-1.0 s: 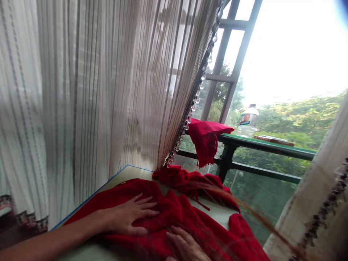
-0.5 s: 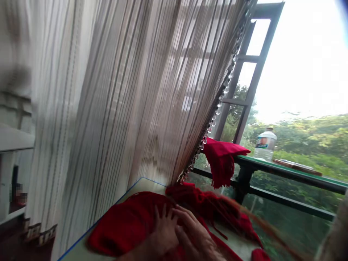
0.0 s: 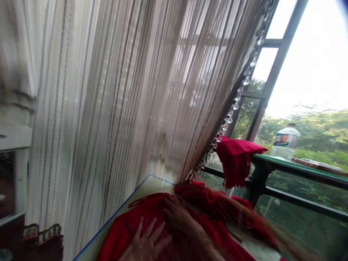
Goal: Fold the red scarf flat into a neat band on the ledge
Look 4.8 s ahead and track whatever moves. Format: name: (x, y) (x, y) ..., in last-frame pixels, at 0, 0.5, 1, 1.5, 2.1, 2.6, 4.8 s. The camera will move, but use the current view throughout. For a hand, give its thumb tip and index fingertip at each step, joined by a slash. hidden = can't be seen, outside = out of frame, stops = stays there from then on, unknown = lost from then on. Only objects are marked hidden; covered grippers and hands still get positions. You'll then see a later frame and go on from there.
red fringed scarf: (166, 233) (162, 228) (165, 229) (164, 232) (167, 232) (171, 235) (154, 238)
left hand: outside/(173, 235) (151, 194)/(150, 193) (157, 195)/(161, 191) unknown
right hand: (165, 211)/(163, 200) (158, 211)/(158, 197) (163, 204)/(163, 196) (163, 204)/(163, 195) (162, 208)/(162, 196) (161, 209)/(163, 197) (141, 241)/(145, 212)

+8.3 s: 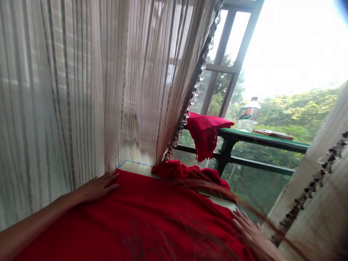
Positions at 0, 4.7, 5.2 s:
red fringed scarf: (150, 221) (166, 222) (158, 220)
left hand: (118, 186)/(118, 174) (176, 200)/(178, 187) (108, 222)/(118, 199)

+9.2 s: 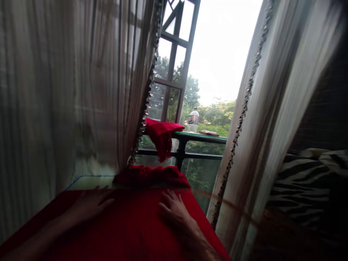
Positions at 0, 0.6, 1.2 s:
red fringed scarf: (133, 226) (125, 238) (124, 229)
left hand: (115, 198)/(114, 188) (108, 211)/(110, 197) unknown
right hand: (162, 205)/(165, 193) (166, 210)/(169, 198) (152, 207)/(158, 195)

